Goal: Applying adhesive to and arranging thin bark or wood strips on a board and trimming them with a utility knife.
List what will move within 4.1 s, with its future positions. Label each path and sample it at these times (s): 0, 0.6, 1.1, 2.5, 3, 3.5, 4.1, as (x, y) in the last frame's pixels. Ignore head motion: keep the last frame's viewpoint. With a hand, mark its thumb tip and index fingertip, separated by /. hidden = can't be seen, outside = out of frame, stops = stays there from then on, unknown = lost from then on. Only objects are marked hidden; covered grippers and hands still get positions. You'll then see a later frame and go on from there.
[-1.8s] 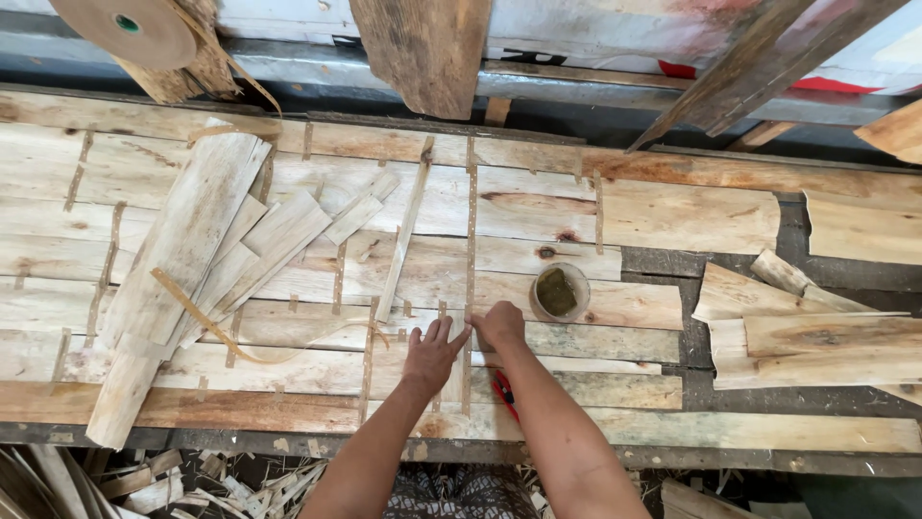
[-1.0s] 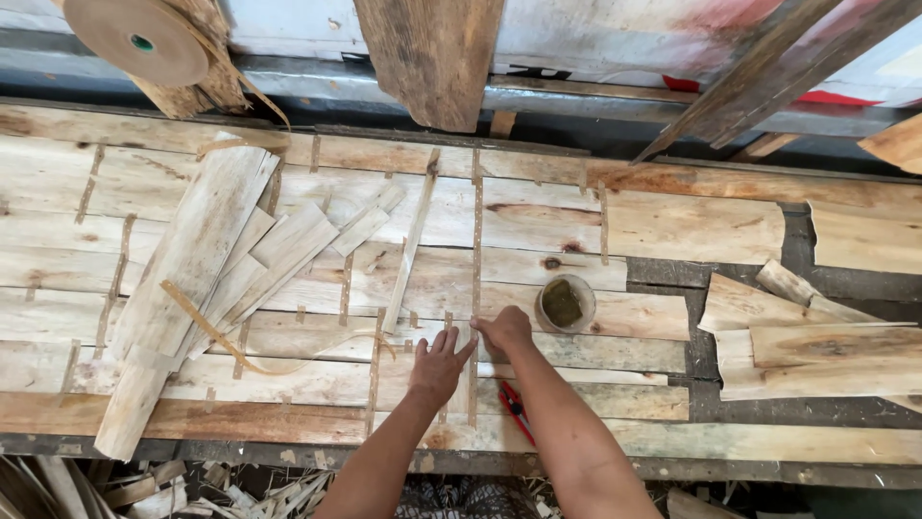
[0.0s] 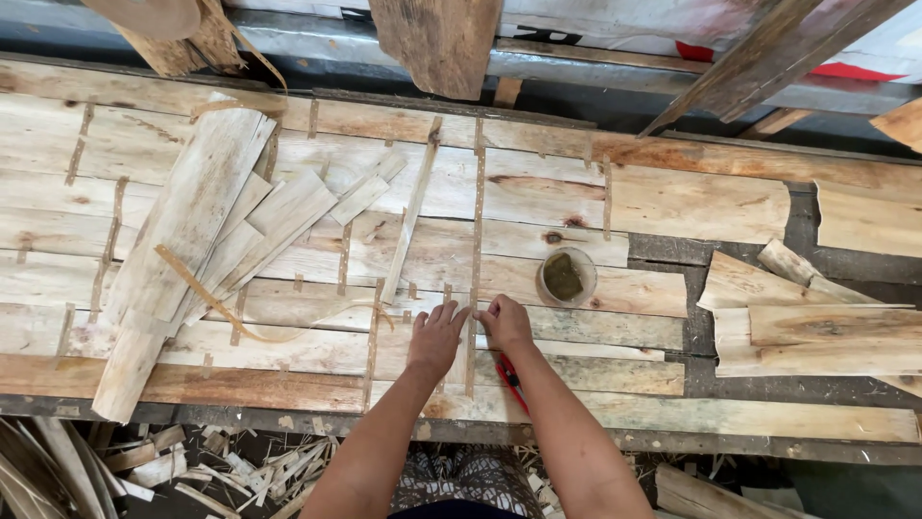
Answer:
left hand: (458, 341)/(466, 307) (458, 339)/(467, 306) (459, 338)/(467, 306) (461, 336)/(469, 304) (461, 336)/(469, 303) (463, 336)/(470, 303) (472, 384)/(469, 363)
right hand: (474, 314)/(492, 315) (471, 322)/(494, 315) (469, 323)/(495, 315) (475, 333)/(494, 318) (483, 339)/(493, 320) stops

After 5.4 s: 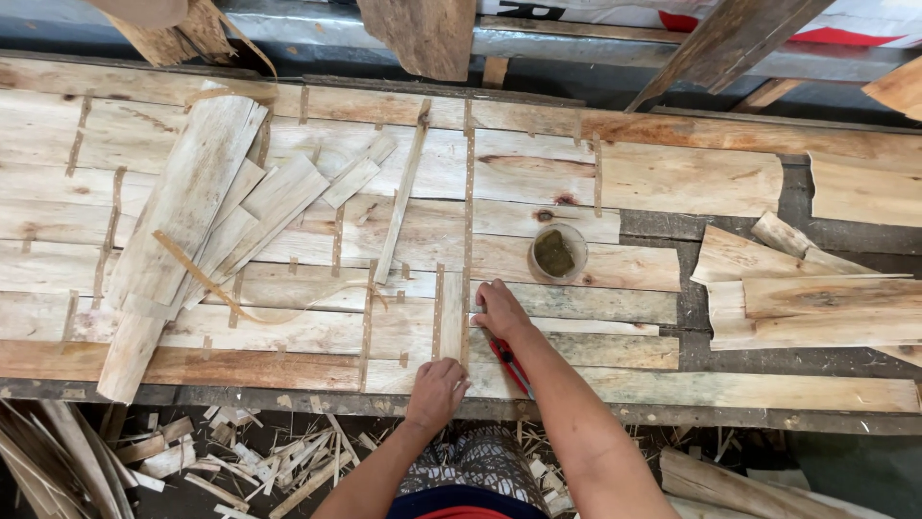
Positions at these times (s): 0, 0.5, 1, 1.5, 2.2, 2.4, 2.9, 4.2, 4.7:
left hand: (468, 383)/(466, 380) (465, 372)/(466, 368) (462, 369)/(463, 369) (462, 370)/(463, 372) (464, 373)/(462, 374) (465, 373)/(464, 374) (466, 372)/(465, 373) (458, 369)/(461, 367) (457, 365)/(468, 339)
right hand: (473, 323)/(482, 303) (473, 322)/(482, 305) (473, 323)/(482, 306) (473, 324)/(483, 306) (468, 309)/(483, 307) (465, 314)/(484, 307) (464, 314)/(484, 307) (466, 352)/(475, 310) (482, 319)/(490, 308)

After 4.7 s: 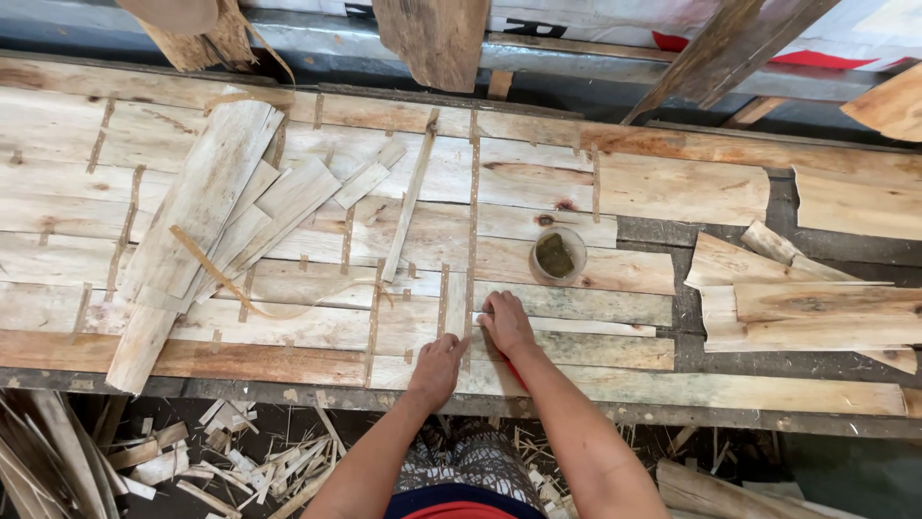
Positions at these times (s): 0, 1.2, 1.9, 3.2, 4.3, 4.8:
small plastic cup with sponge: (558, 257) (558, 257) (558, 257) (546, 273) stops
red utility knife: (514, 373) hidden (499, 342) (520, 352) stops
left hand: (456, 362)/(467, 338) (448, 358)/(464, 339) (451, 367)/(463, 364) (452, 360)/(462, 361) (465, 372)/(465, 366) (462, 362)/(460, 359)
right hand: (480, 319)/(488, 308) (463, 316)/(487, 309) (487, 348)/(502, 334) (533, 297)/(537, 294) (490, 357)/(489, 338) (481, 378)/(483, 364)

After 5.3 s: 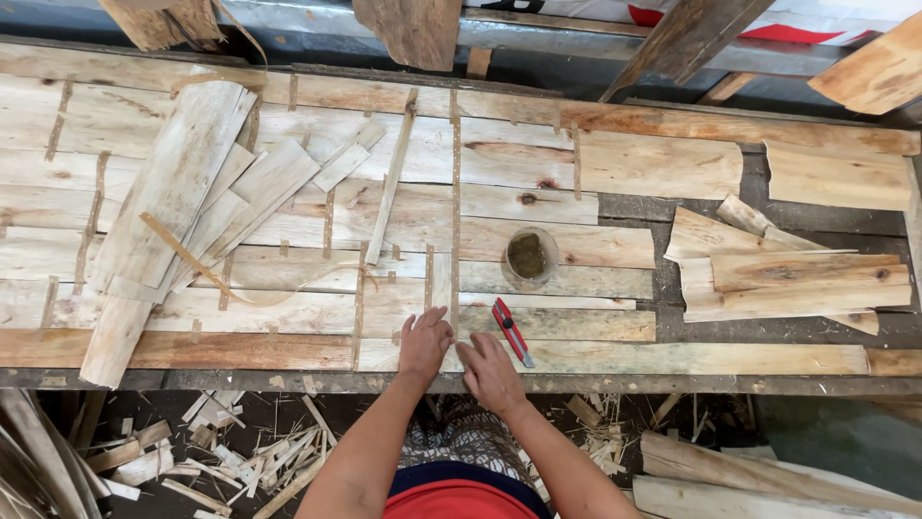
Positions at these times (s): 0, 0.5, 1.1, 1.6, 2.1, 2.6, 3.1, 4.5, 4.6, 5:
left hand: (450, 340)/(449, 337) (442, 334)/(447, 335) (438, 335)/(451, 334) (434, 336)/(444, 331) (431, 347)/(443, 333) (430, 324)/(436, 314) (431, 334)/(417, 291) (440, 361)/(455, 328) (443, 361)/(455, 328) (448, 352)/(452, 339)
right hand: (467, 367)/(462, 344) (467, 373)/(459, 342) (477, 359)/(473, 348) (454, 345)/(474, 334) (456, 346)/(477, 331) (452, 344)/(478, 332) (448, 337)/(473, 331) (461, 346)/(476, 329) (463, 342)/(474, 330) (455, 282)/(470, 281)

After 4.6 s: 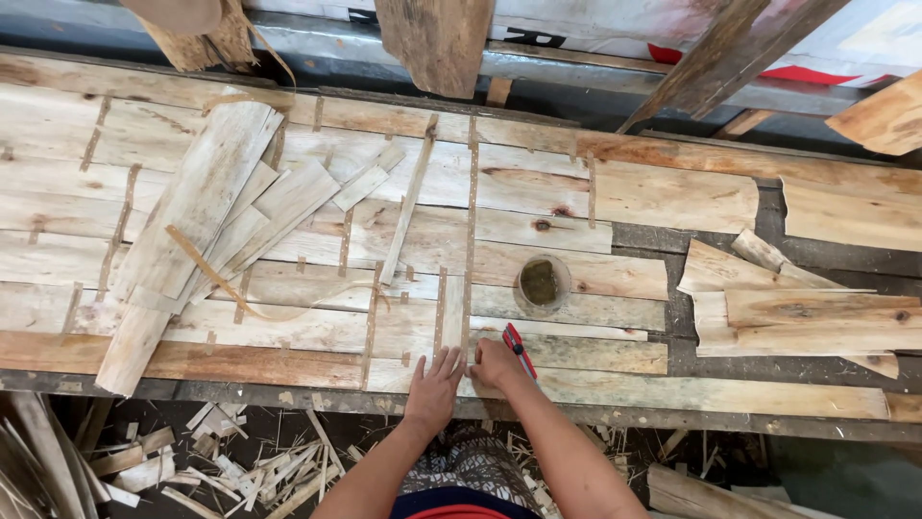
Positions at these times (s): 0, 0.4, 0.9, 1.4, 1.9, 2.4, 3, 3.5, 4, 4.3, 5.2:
left hand: (449, 390)/(463, 357) (454, 381)/(459, 368) (464, 343)/(460, 313) (458, 348)/(460, 312) (458, 343)/(460, 309) (459, 340)/(468, 308) (452, 371)/(461, 355) (451, 383)/(458, 367) (440, 371)/(458, 363) (428, 369)/(439, 358) (429, 376)/(435, 371)
right hand: (469, 370)/(481, 358) (464, 310)/(480, 310) (461, 302)/(489, 309) (461, 285)/(485, 307) (461, 278)/(481, 309) (472, 281)/(494, 302) (468, 365)/(483, 361) (472, 366)/(479, 366) (479, 364)/(483, 361) (465, 366)/(468, 363) (462, 365)/(462, 369)

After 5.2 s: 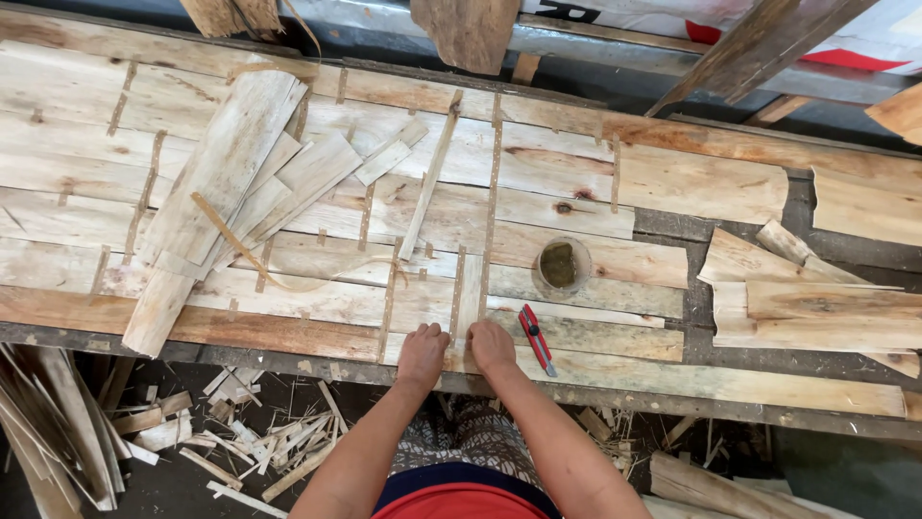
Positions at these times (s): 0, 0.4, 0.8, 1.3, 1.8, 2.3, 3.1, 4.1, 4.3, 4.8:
loose curled strip of brown paper tape: (279, 284) (279, 284) (279, 284) (279, 284) (279, 284) (279, 284) (279, 284) (279, 284) (290, 271) (350, 260)
left hand: (439, 350)/(445, 346) (439, 347)/(445, 346) (441, 344)/(447, 343) (446, 339)/(447, 339) (447, 342)/(447, 338) (445, 342)/(447, 337) (452, 336)/(449, 331) (415, 297)/(397, 273) (418, 301)/(408, 281) (464, 309)/(472, 303)
right hand: (471, 341)/(472, 345) (470, 335)/(474, 334) (471, 339)/(472, 336) (467, 342)/(478, 335) (482, 356)/(500, 349) (476, 340)/(503, 323) (481, 346)/(497, 340) stops

